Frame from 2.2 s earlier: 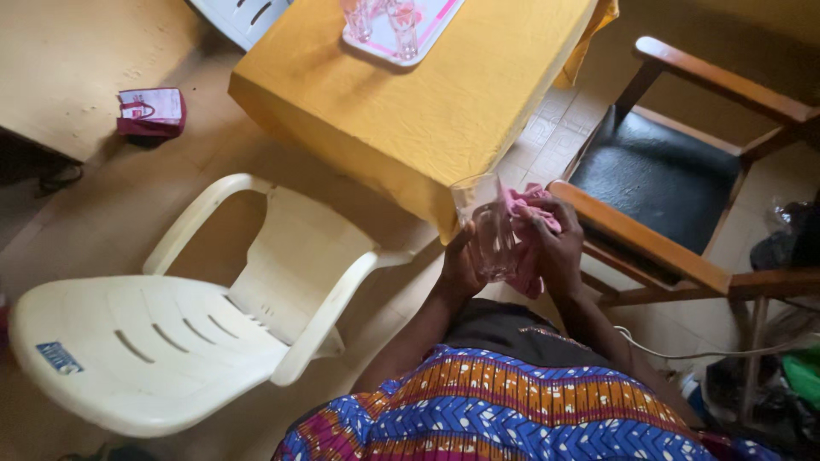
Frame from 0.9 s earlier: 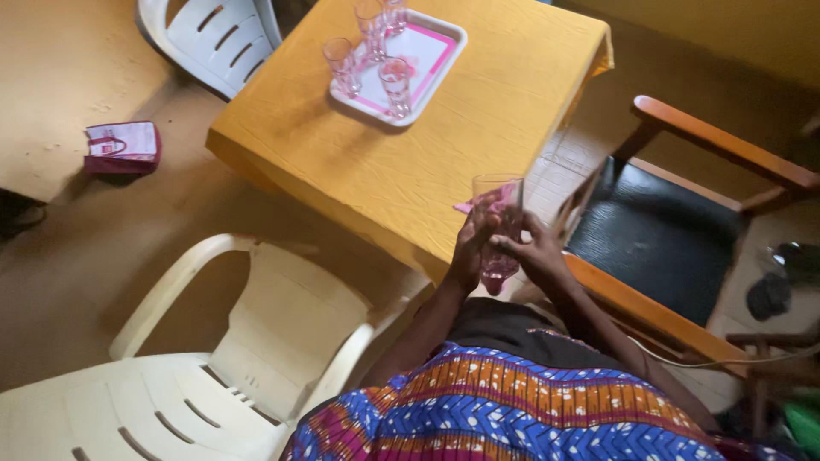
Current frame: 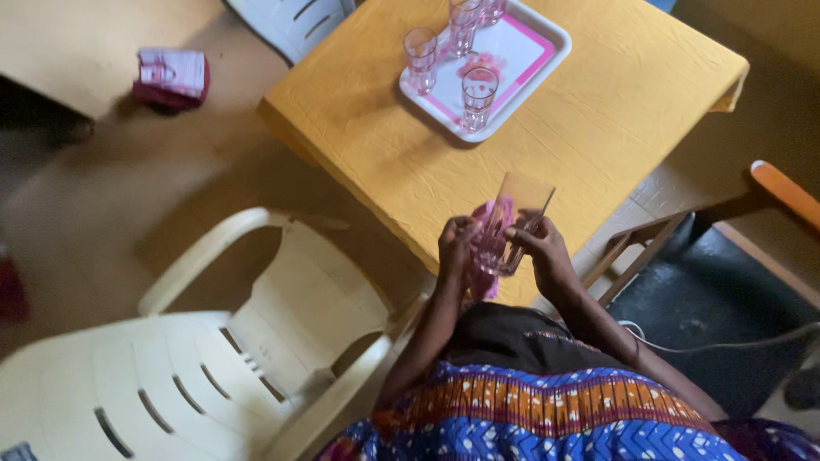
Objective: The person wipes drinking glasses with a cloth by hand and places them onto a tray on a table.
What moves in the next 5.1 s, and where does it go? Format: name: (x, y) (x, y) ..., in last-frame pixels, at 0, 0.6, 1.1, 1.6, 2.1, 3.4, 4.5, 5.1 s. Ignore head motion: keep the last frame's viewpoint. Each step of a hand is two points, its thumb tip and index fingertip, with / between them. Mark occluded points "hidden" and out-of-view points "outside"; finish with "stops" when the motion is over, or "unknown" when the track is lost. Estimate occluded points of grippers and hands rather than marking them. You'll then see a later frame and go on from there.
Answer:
pink cloth: (488, 243) (544, 177) (534, 139) (529, 133) (529, 134) (544, 244) (543, 393) outside
clear drinking glass: (515, 223) (587, 63) (541, 45) (539, 28) (530, 35) (521, 67) (521, 67) hidden
left hand: (478, 223)/(472, 220) (539, 141)/(542, 133) (517, 104)/(511, 93) (513, 97)/(502, 89) (511, 98)/(508, 94) (521, 221)/(522, 220) (502, 377)/(509, 366) outside
right hand: (513, 230)/(521, 214) (561, 117)/(580, 91) (518, 86)/(538, 59) (515, 74)/(534, 46) (510, 79)/(527, 49) (587, 219)/(541, 218) (559, 391)/(537, 367) outside

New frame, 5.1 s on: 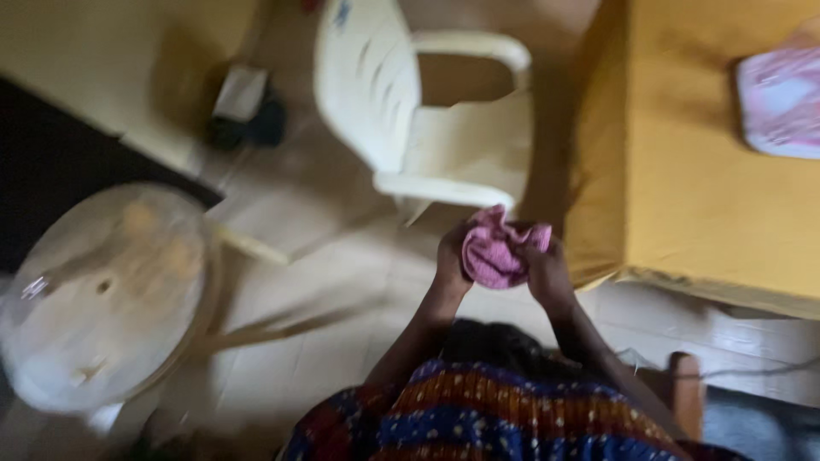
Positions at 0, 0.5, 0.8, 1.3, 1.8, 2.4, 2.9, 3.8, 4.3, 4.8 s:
pink cloth: (497, 250) (374, 288) (304, 309) (246, 313) (147, 284) (113, 298) (54, 276) outside outside outside
clear drinking glass: (28, 287) (28, 287) (28, 287) (28, 287) (28, 287) (28, 287) (28, 287) (26, 285) (21, 289) (2, 279)
left hand: (470, 224)/(490, 213) (335, 267)/(350, 258) (257, 301)/(278, 294) (228, 317)/(236, 307) (141, 286)/(147, 273) (80, 314)/(97, 301) (19, 292)/(41, 269) (28, 281)/(3, 297) outside/(5, 289) outside
right hand: (518, 249)/(510, 232) (393, 293)/(383, 268) (312, 285)/(309, 279) (235, 291)/(233, 282) (129, 264)/(129, 264) (100, 305)/(87, 293) (25, 283)/(26, 279) outside outside outside

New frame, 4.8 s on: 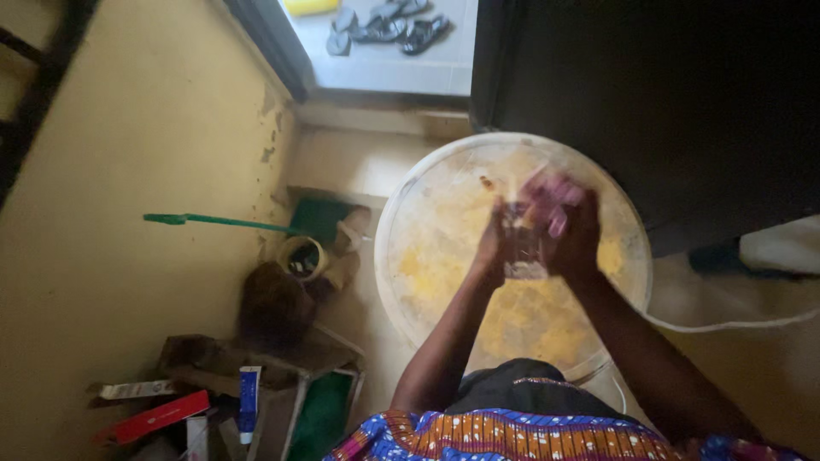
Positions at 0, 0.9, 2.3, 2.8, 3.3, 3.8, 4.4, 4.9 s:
pink cloth: (548, 200) (610, 319) (695, 342) (660, 382) (735, 409) outside (614, 417) (617, 377)
clear drinking glass: (524, 230) (573, 282) (615, 313) (612, 320) (662, 397) (627, 348) (543, 340) (564, 403)
left hand: (497, 201)/(527, 206) (545, 251)/(596, 256) (591, 273)/(624, 283) (594, 276)/(617, 289) (654, 345)/(680, 380) (596, 303)/(652, 326) (508, 296)/(570, 324) (557, 363)/(587, 377)
right hand: (535, 208)/(545, 194) (575, 319)/(596, 314) (666, 335)/(694, 323) (639, 376)/(663, 374) (720, 398)/(745, 391) outside (612, 399)/(648, 394) (596, 368)/(623, 352)

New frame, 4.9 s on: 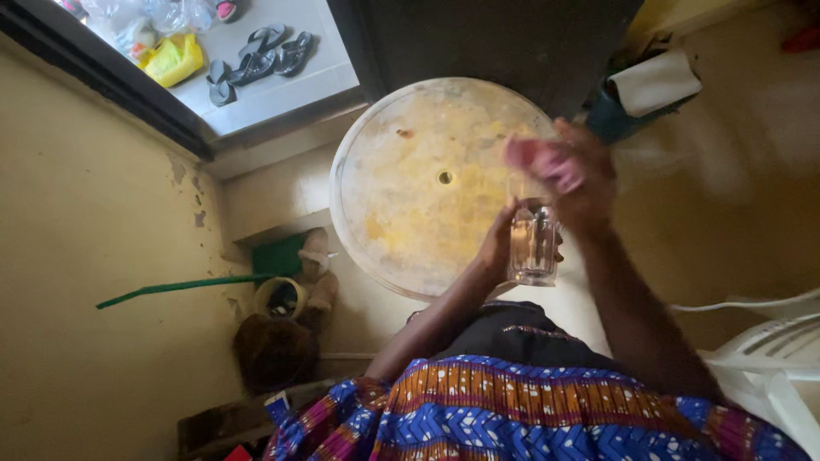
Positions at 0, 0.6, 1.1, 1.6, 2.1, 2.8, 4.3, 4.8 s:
pink cloth: (546, 163) (597, 170) (592, 153) (639, 195) (620, 213) (612, 200) (589, 247) (695, 303)
clear drinking glass: (533, 230) (544, 205) (549, 194) (596, 203) (604, 211) (555, 194) (557, 218) (703, 255)
left hand: (512, 202)/(542, 207) (550, 240)/(533, 182) (564, 220)/(545, 161) (610, 239)/(608, 168) (591, 242)/(616, 177) (568, 223)/(568, 162) (547, 198)/(590, 218) (702, 249)/(721, 238)
right hand: (529, 166)/(539, 140) (627, 131)/(628, 150) (583, 194)/(583, 167) (691, 185)/(688, 166) (617, 264)/(599, 226) (633, 194)/(636, 178) (582, 249)/(600, 234) (702, 301)/(716, 285)

